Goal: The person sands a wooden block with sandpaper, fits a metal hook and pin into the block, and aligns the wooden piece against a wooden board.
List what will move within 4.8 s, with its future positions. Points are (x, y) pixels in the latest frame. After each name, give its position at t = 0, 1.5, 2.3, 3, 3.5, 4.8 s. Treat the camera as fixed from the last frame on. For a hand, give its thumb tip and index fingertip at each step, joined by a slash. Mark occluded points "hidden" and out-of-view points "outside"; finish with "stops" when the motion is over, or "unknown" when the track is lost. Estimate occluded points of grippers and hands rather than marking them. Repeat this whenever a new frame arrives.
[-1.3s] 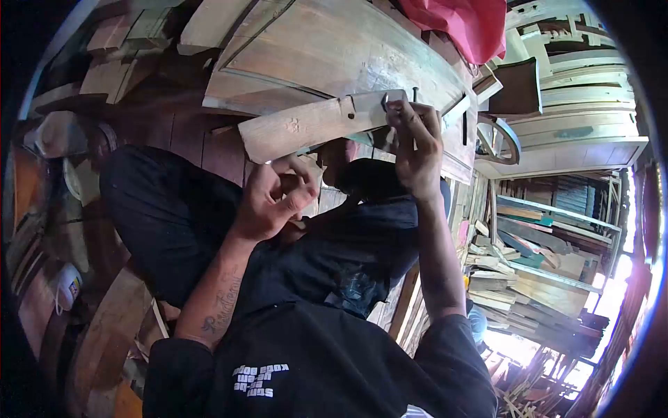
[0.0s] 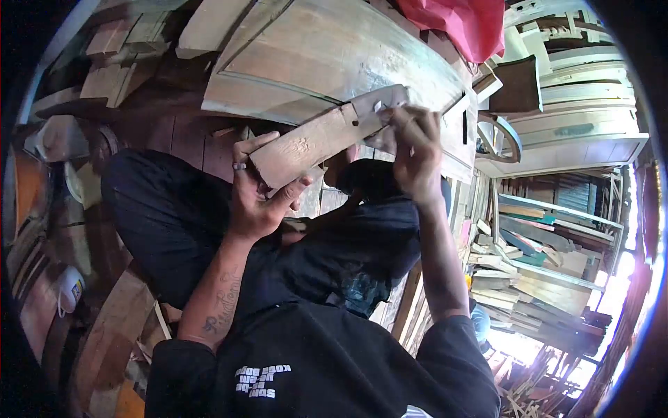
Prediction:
curved metal hook tool: (395, 107) (394, 106) (400, 102) (397, 108) (382, 118) (405, 107)
right hand: (402, 130)/(389, 110) (399, 127)/(389, 106) (400, 122)/(390, 110) (391, 138)/(389, 111) (394, 135)/(382, 114) (407, 124)/(399, 103)

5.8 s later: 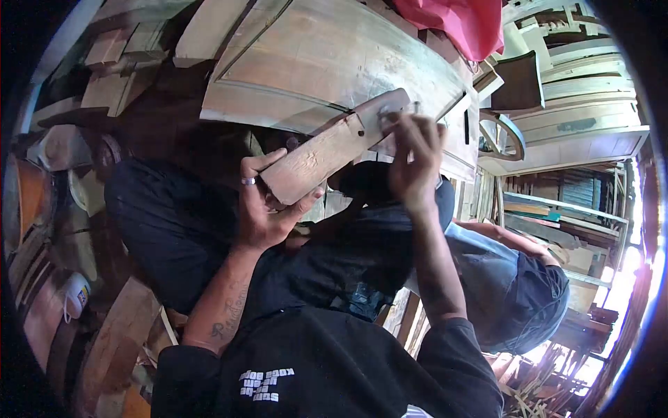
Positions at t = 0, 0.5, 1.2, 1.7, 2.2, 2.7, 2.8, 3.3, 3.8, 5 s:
wooden block with sandpaper-wrapped end: (333, 146) (334, 151) (337, 149) (362, 155) (360, 154) (355, 149) (357, 150) (357, 150) (355, 149) (359, 145)
curved metal hook tool: (399, 113) (393, 121) (418, 107) (415, 110) (416, 109) (393, 126) (413, 108) (414, 111) (395, 127) (423, 113)
left hand: (317, 196)/(277, 152) (319, 204)/(281, 161) (309, 201)/(276, 163) (336, 217)/(315, 173) (343, 190)/(340, 141) (343, 190)/(332, 145) (346, 188)/(334, 142) (345, 185)/(332, 140) (342, 183)/(331, 139) (341, 180)/(333, 135)
right hand: (402, 131)/(393, 114) (390, 148)/(381, 120) (414, 130)/(412, 104) (408, 130)/(413, 106) (404, 133)/(407, 114) (390, 156)/(390, 132) (405, 142)/(409, 116) (401, 146)/(408, 118) (389, 157)/(393, 138) (411, 139)/(420, 117)

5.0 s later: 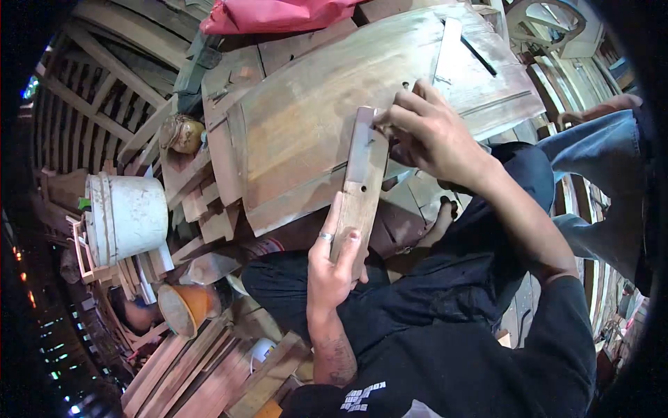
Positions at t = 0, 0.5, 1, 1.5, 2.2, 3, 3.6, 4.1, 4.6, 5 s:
curved metal hook tool: (389, 110) (381, 122) (372, 150) (371, 145) (387, 110) (385, 119) (393, 98) (376, 133) (370, 151) (387, 103)
right hand: (406, 141)/(385, 121) (400, 156)/(379, 140) (392, 178)/(365, 169) (389, 175)/(369, 165) (405, 146)/(387, 123) (397, 150)/(375, 133) (403, 133)/(390, 108) (395, 163)/(373, 148) (387, 174)/(370, 161) (393, 125)/(382, 118)

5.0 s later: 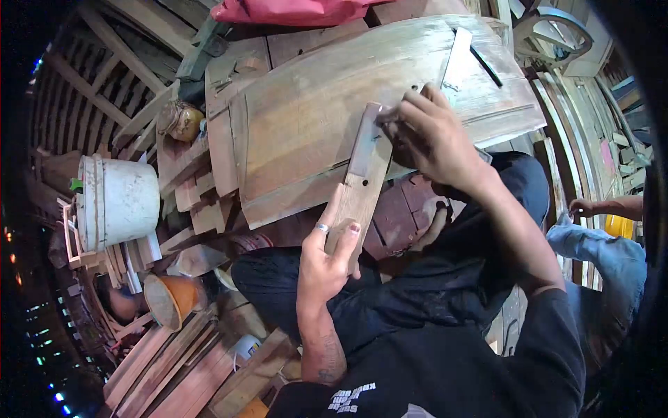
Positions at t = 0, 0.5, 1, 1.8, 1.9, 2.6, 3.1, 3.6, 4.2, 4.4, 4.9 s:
wooden block with sandpaper-wrapped end: (361, 184) (361, 183) (360, 184) (359, 182) (362, 183) (359, 183) (362, 182) (359, 169) (368, 161) (381, 185) (383, 188)
curved metal hook tool: (396, 104) (384, 128) (372, 151) (373, 140) (386, 112) (372, 140) (397, 98) (443, 61) (412, 81) (393, 94) (392, 102)
left hand: (354, 226)/(338, 190) (356, 223)/(340, 189) (356, 224)/(340, 186) (356, 221)/(340, 184) (356, 222)/(342, 187) (356, 222)/(341, 187) (357, 224)/(340, 187) (352, 208)/(335, 175) (364, 197)/(345, 161) (375, 223)/(358, 189) (376, 226)/(361, 189)
right hand: (400, 126)/(389, 119) (396, 155)/(383, 145) (388, 171)/(370, 160) (382, 170)/(367, 157) (393, 144)/(385, 129) (379, 170)/(370, 157) (395, 137)/(384, 122) (451, 69)/(445, 59) (418, 86)/(414, 78) (402, 102)/(400, 92) (393, 103)/(405, 97)

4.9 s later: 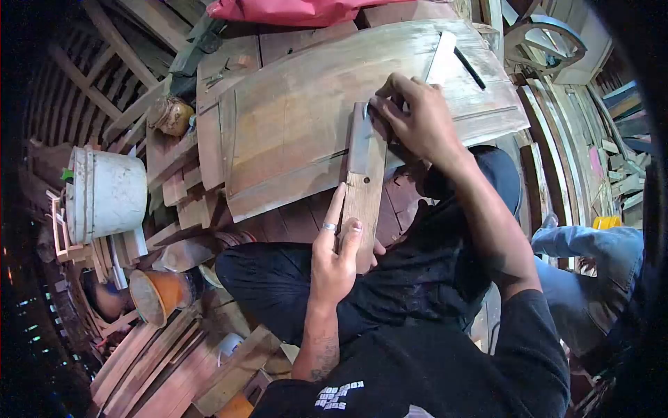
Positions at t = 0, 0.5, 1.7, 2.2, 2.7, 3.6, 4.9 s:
curved metal hook tool: (376, 100) (371, 116) (379, 113) (384, 103) (392, 96) (385, 131) (377, 116)
left hand: (356, 219)/(343, 184) (354, 222)/(341, 186) (352, 219)/(340, 183) (352, 224)/(340, 185) (355, 224)/(344, 182) (360, 221)/(350, 179) (380, 238)/(351, 200)
right hand: (377, 102)/(388, 96) (372, 122)/(383, 113) (382, 118)/(387, 111) (384, 110)/(389, 101) (390, 97)/(397, 97) (389, 125)/(396, 129) (382, 113)/(390, 115)

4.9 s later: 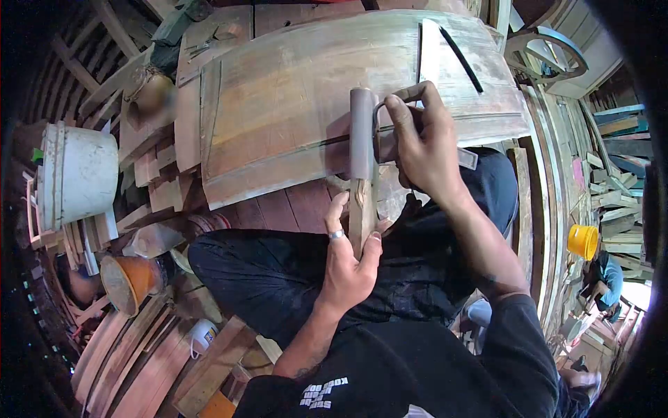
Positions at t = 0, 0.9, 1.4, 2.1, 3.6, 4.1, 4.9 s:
wooden block with sandpaper-wrapped end: (363, 180) (346, 194) (342, 193) (339, 191) (333, 190) (335, 187) (336, 185)
curved metal hook tool: (383, 103) (355, 144) (351, 126) (356, 142) (353, 160) (349, 136) (342, 118)
left hand: (371, 234)/(343, 191) (362, 244)/(321, 194) (357, 248)/(322, 194) (353, 249)/(322, 193) (345, 247)/(314, 191) stops
right hand: (389, 100)/(397, 104) (352, 137)/(369, 141) (347, 119)/(364, 126) (352, 137)/(367, 145) (348, 154)/(364, 161) (342, 134)/(361, 141) (337, 115)/(354, 121)

